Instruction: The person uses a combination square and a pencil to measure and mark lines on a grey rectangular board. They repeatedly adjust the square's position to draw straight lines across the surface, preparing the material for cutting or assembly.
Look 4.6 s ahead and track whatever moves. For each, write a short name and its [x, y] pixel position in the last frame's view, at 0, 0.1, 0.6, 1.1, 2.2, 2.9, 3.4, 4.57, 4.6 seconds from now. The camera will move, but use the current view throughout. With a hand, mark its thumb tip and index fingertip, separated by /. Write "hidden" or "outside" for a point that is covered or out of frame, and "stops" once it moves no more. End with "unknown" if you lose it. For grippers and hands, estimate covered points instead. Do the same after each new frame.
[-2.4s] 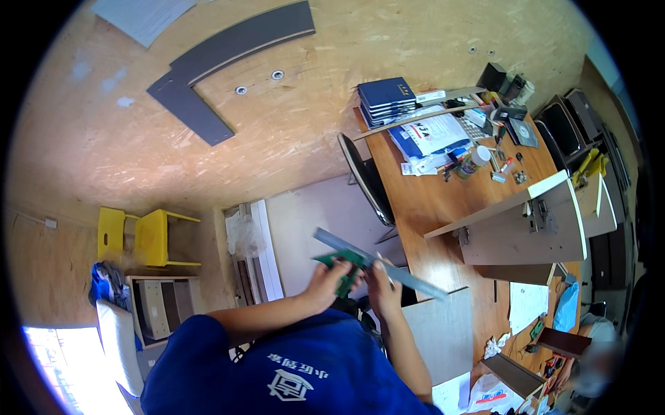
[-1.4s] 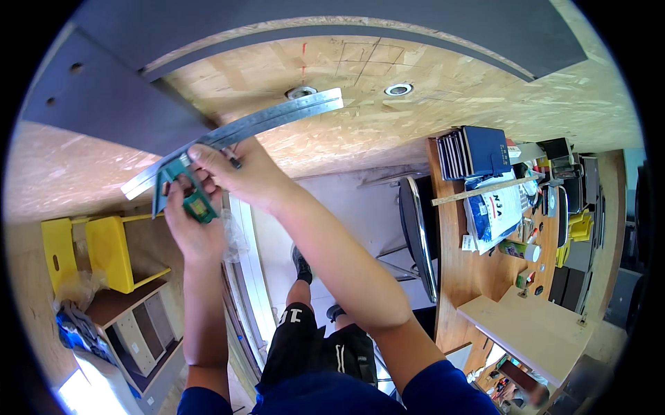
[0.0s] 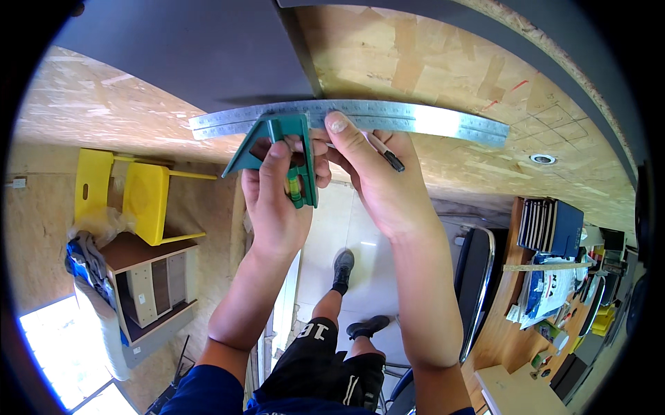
combination square with green head and steel ruler: [317, 117] [313, 115] [322, 110] [319, 106] [424, 283] outside outside outside outside
white pen with black cap: [382, 150] [381, 150] [392, 149] [369, 146] [455, 332] outside outside outside outside
left hand: [274, 144]/[295, 145] [274, 141]/[291, 142] [283, 136]/[295, 136] [251, 140]/[289, 126] [374, 297]/[387, 284] outside outside outside outside
right hand: [332, 116]/[314, 139] [333, 116]/[310, 141] [341, 113]/[316, 136] [326, 112]/[307, 137] [436, 300]/[410, 306] outside outside outside outside

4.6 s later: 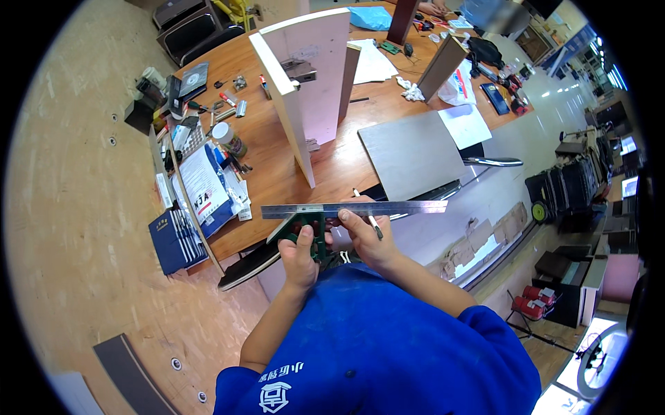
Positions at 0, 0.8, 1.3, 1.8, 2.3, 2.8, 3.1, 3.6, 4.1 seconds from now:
combination square with green head and steel ruler: [337, 210] [388, 188] [410, 180] [403, 186] [400, 195] [400, 197] [399, 196] stops
white pen with black cap: [371, 219] [424, 197] [438, 188] [437, 196] [435, 206] stops
left hand: [306, 226]/[318, 218] [352, 207]/[361, 202] [385, 197]/[392, 194] [374, 205]/[384, 199] [370, 213]/[381, 207] [369, 216]/[377, 209] [372, 215]/[377, 207] [366, 211]/[379, 203] [368, 210]/[381, 203]
right hand: [342, 213]/[337, 203] [400, 189]/[391, 178] [417, 181]/[408, 175] [414, 187]/[406, 178] [411, 197]/[402, 187] [411, 199]/[401, 189] [410, 196]/[401, 188] stops

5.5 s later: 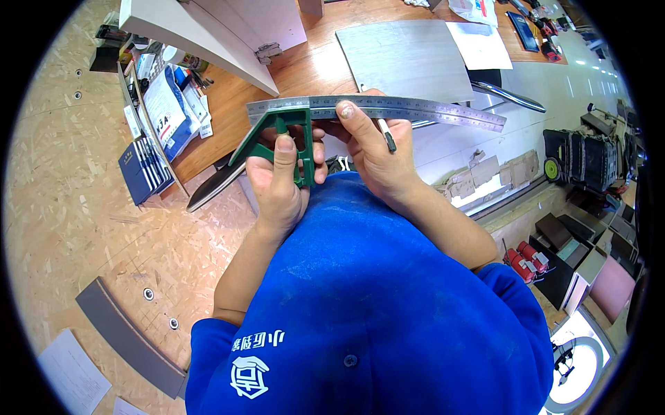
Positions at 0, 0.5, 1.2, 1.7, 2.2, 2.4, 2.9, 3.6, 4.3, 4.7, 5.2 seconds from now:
combination square with green head and steel ruler: [330, 107] [330, 108] [328, 109] [327, 109] [329, 110] [328, 110] [328, 110] [326, 114] [326, 119] [328, 125] [329, 126]
white pen with black cap: [383, 128] [383, 128] [382, 129] [381, 129] [381, 130] [379, 130] [379, 130] [378, 133] [380, 139] [381, 144] [384, 146]
left hand: [281, 135]/[306, 121] [280, 135]/[304, 123] [273, 138]/[303, 124] [277, 139]/[299, 125] [280, 139]/[300, 127] [278, 140]/[299, 126] [278, 137]/[302, 126] [268, 140]/[301, 129] [269, 150]/[300, 136] [275, 154]/[303, 139] [277, 158]/[304, 139]
right hand: [342, 108]/[333, 106] [341, 108]/[330, 107] [341, 108]/[333, 113] [340, 108]/[336, 111] [340, 108]/[327, 111] [339, 109]/[325, 111] [339, 108]/[325, 113] [337, 112]/[326, 118] [336, 121]/[328, 125] [338, 127]/[336, 128] [341, 127]/[330, 130]

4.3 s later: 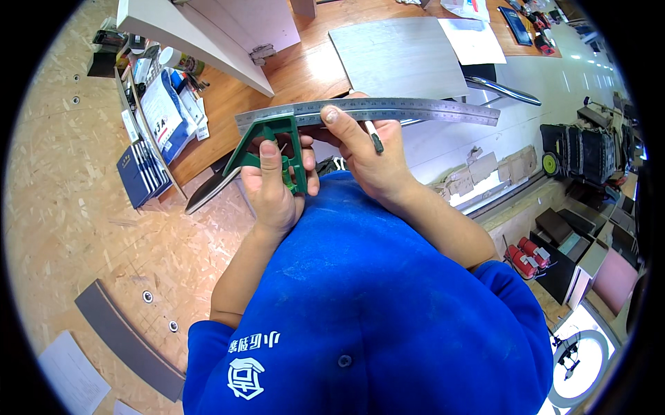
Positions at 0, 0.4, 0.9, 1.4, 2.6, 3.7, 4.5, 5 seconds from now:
combination square with green head and steel ruler: [317, 112] [318, 117] [320, 118] [321, 120] [292, 119] [293, 121] [352, 95] [364, 79]
white pen with black cap: [371, 130] [372, 135] [374, 136] [370, 134] [336, 125] [315, 129] [430, 93] [407, 83]
left hand: [261, 143]/[292, 130] [267, 147]/[295, 132] [269, 151]/[296, 133] [278, 149]/[300, 134] [255, 147]/[277, 138] [220, 166]/[238, 152] [317, 108]/[318, 103] [327, 97]/[329, 92]
right hand: [327, 112]/[319, 117] [329, 119]/[327, 120] [331, 118]/[320, 122] [329, 122]/[328, 122] [299, 116]/[298, 120] [283, 119]/[282, 119] [421, 82]/[422, 79] [396, 88]/[395, 72]

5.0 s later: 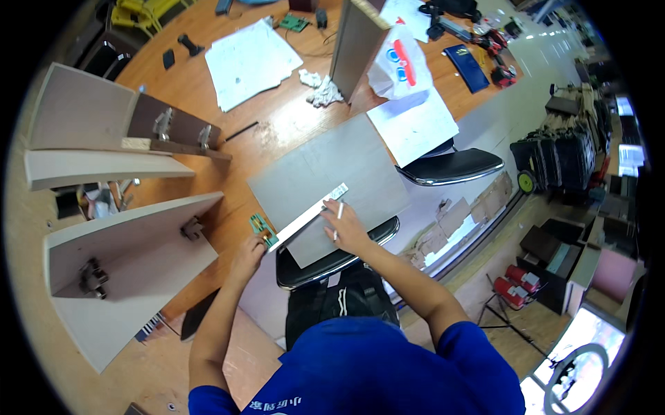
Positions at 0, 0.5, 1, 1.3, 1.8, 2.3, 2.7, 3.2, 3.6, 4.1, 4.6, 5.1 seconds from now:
combination square with green head and steel ruler: [293, 227] [296, 215] [291, 213] [289, 208] [288, 200] [287, 199] [286, 197] stops
white pen with black cap: [338, 220] [327, 218] [321, 220] [319, 215] [318, 209] stops
left hand: [264, 251]/[264, 247] [266, 238]/[268, 234] [267, 233]/[264, 220] [266, 226]/[260, 216] [268, 216]/[257, 202] [266, 217]/[255, 198] [267, 213]/[254, 197] [269, 211]/[255, 195] [268, 212]/[255, 196] [269, 211]/[255, 195] [272, 209]/[255, 193] [272, 206]/[247, 177]
right hand: [327, 228]/[323, 213] [317, 224]/[311, 214] [313, 226]/[306, 216] [311, 221]/[303, 211] [309, 214]/[302, 204] stops

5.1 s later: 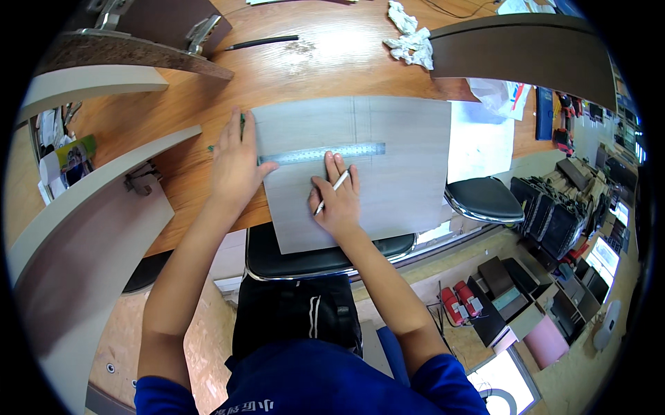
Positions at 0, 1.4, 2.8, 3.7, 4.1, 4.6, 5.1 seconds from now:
white pen with black cap: [332, 191] [334, 164] [335, 161] [334, 159] stops
right hand: [317, 190]/[315, 181] [318, 171]/[316, 162] stops

